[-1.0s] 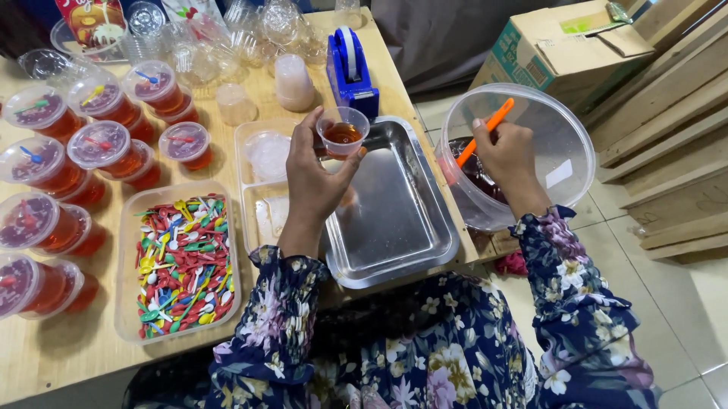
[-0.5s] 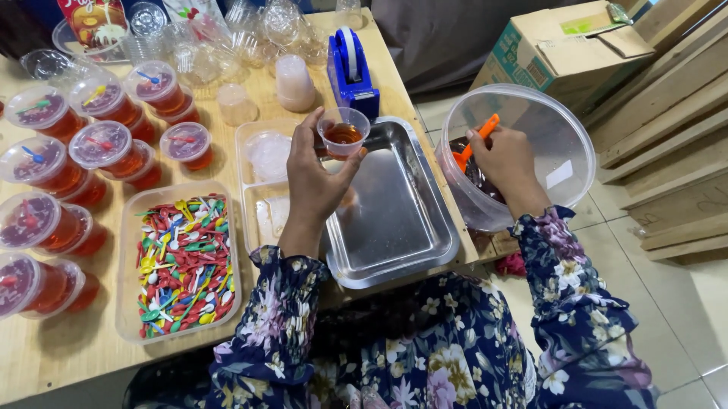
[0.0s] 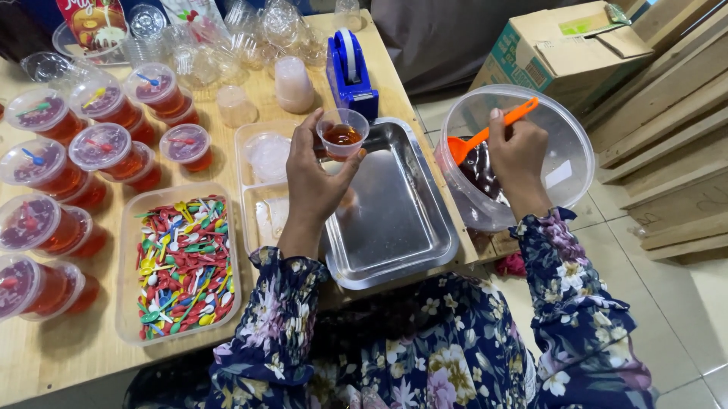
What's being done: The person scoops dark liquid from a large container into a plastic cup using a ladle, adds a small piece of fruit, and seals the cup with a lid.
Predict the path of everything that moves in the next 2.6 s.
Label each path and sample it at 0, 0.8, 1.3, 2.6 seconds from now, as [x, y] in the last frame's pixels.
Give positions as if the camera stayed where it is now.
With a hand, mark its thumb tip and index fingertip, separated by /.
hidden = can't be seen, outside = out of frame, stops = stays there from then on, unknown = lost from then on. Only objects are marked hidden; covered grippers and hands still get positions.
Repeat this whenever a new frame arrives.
orange plastic ladle: [485, 134] [501, 128] [525, 127] [514, 78]
right hand: [495, 114]/[493, 128] [511, 104]/[498, 123] [567, 98]/[542, 111] [557, 51]/[541, 69]

